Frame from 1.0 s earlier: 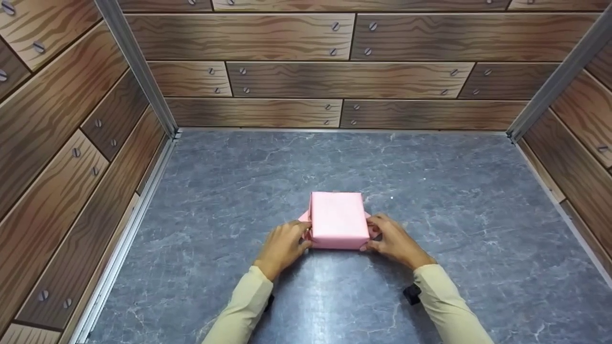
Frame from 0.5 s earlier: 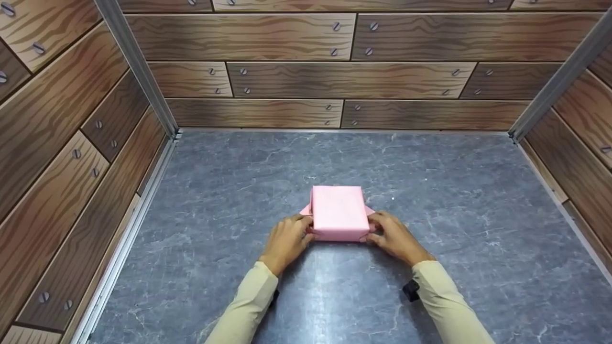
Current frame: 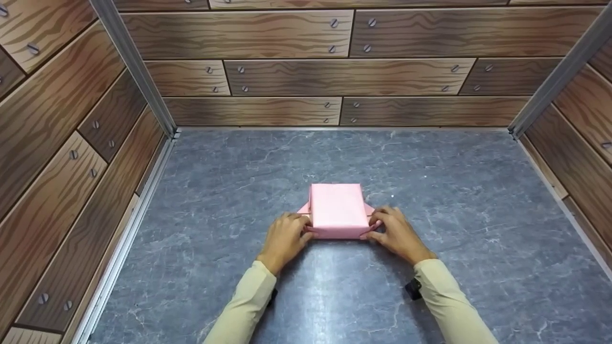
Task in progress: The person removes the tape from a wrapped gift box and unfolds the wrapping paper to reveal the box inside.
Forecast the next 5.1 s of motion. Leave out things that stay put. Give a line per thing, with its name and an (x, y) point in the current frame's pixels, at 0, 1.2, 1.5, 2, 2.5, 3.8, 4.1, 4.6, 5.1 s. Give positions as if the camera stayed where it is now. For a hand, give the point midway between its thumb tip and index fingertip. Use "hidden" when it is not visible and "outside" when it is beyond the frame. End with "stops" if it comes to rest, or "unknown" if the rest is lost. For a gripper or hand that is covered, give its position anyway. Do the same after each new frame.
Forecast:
pink wrapping paper with cream inside: (338, 211) (338, 209) (338, 210) (338, 211) (338, 213) (340, 243) (341, 248) stops
left hand: (321, 232) (322, 234) (320, 234) (318, 236) (316, 238) (307, 252) (305, 257) (311, 258) (318, 270)
right hand: (374, 235) (375, 234) (376, 235) (376, 237) (378, 239) (387, 249) (390, 250) (387, 247) (382, 259)

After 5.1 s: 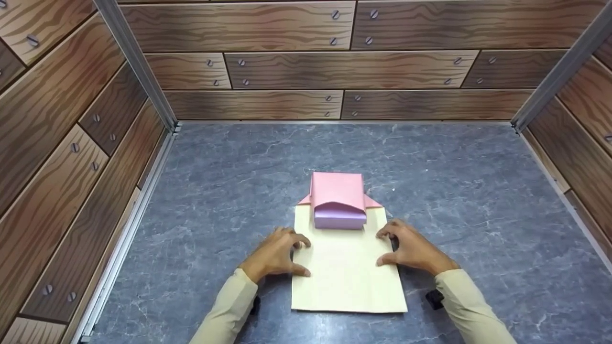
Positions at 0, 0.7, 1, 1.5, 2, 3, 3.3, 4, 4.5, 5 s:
left hand: (319, 262) (321, 264) (329, 252) (350, 230) (341, 214) (330, 186) (328, 184) (317, 196) (322, 188) (319, 192)
right hand: (383, 252) (384, 252) (381, 244) (361, 231) (363, 216) (376, 211) (375, 205) (374, 197) stops

